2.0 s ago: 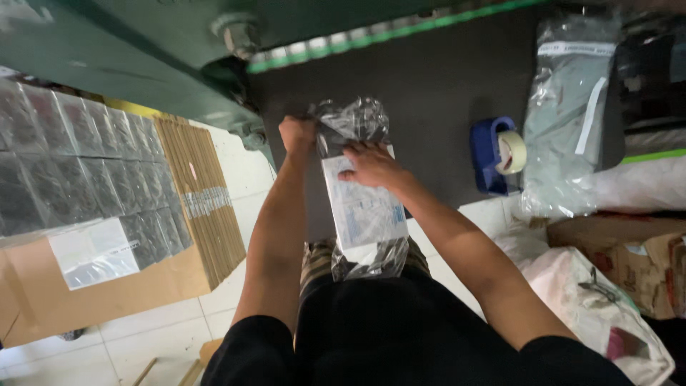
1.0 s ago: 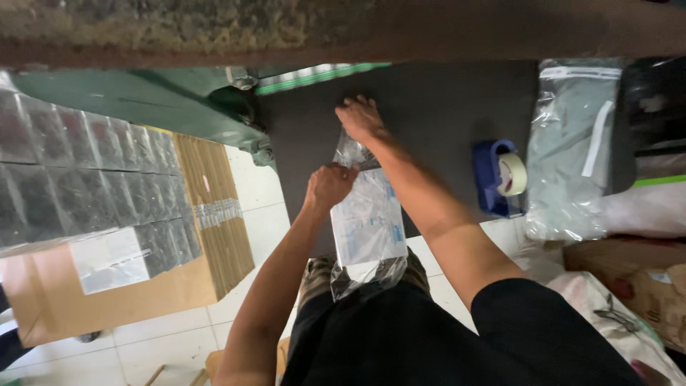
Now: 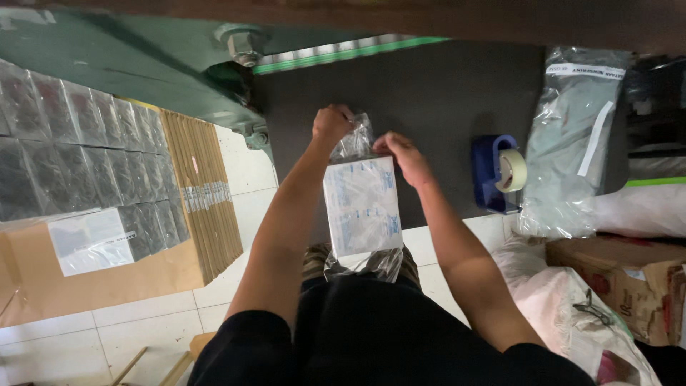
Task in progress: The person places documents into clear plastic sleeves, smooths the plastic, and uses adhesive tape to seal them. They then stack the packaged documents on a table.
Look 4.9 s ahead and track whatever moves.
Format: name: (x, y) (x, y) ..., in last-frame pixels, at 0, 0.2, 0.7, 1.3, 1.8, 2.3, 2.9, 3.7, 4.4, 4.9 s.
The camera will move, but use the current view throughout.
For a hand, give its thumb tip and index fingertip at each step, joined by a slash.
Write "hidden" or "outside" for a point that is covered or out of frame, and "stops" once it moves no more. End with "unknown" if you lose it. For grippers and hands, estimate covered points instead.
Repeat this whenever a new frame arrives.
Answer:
stack of documents in clear plastic sleeve: (362, 206) (361, 207) (360, 209) (365, 218) (362, 205) (367, 209) (363, 208) (360, 210) (384, 194) (364, 190)
left hand: (353, 125)/(338, 125) (350, 111)/(353, 115) (357, 128)/(355, 125) (350, 179)/(348, 163) (363, 207)/(366, 179) (376, 220)/(368, 184) (370, 218)/(363, 182) (362, 218)/(365, 191) (362, 183)/(371, 165) (372, 192)/(362, 176)
right hand: (384, 134)/(369, 146) (363, 146)/(356, 151) (352, 156)/(360, 155) (359, 183)/(359, 165) (376, 196)/(364, 183) (523, 191)/(511, 195) (491, 218)/(493, 225) (360, 179)/(383, 150) (375, 217)/(402, 212) (412, 190)/(415, 175)

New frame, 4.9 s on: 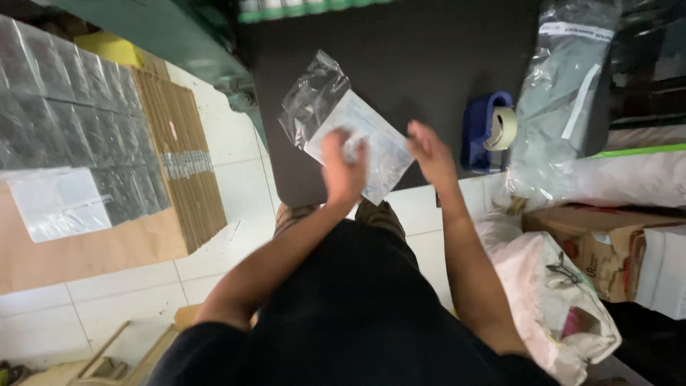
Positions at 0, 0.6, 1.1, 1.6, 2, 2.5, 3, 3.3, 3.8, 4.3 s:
stack of documents in clear plastic sleeve: (359, 146) (356, 162) (354, 162) (351, 161) (349, 162) (354, 163) stops
left hand: (368, 146)/(359, 129) (331, 166)/(322, 167) (319, 83)/(298, 85) (294, 71)/(264, 79) (295, 74)/(290, 99) (363, 110)/(340, 117) (329, 67)/(342, 81) (346, 78)/(346, 81) (355, 124)/(353, 123) (346, 135)/(345, 112)
right hand: (407, 147)/(411, 131) (374, 159)/(391, 161) (393, 80)/(408, 79) (358, 105)/(352, 93) (318, 127)/(330, 117) (402, 98)/(404, 80) (354, 105)/(356, 112) (355, 109)/(354, 113) (364, 112)/(363, 108) (350, 136)/(347, 131)

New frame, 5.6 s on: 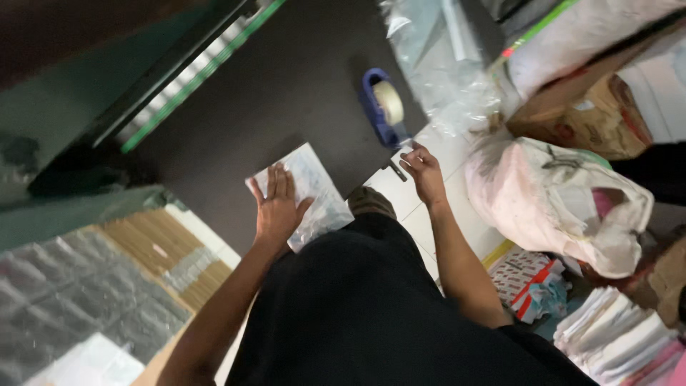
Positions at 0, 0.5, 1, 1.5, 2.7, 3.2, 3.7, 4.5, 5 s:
stack of documents in clear plastic sleeve: (302, 197) (299, 198) (300, 200) (295, 196) (289, 292) outside outside outside (87, 384)
left hand: (312, 198)/(287, 173) (306, 204)/(291, 175) (297, 200)/(289, 181) (330, 249)/(309, 200) (276, 348)/(251, 339) outside outside outside outside
right hand: (410, 151)/(412, 158) (334, 190)/(329, 182) (296, 174)/(304, 136) (326, 220)/(334, 210) (331, 259)/(305, 243) (345, 385)/(331, 366) outside/(244, 378) outside/(101, 351) (163, 343)/(186, 307)

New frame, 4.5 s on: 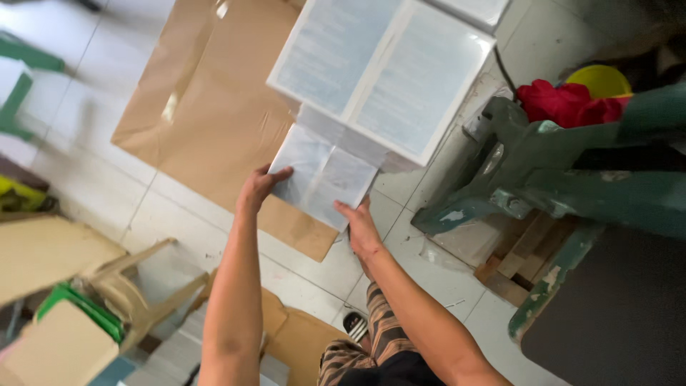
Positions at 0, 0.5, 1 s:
left hand: (294, 167)/(284, 165) (299, 171)/(278, 163) (365, 353)/(361, 324)
right hand: (332, 195)/(360, 183) (389, 251)/(401, 239) outside

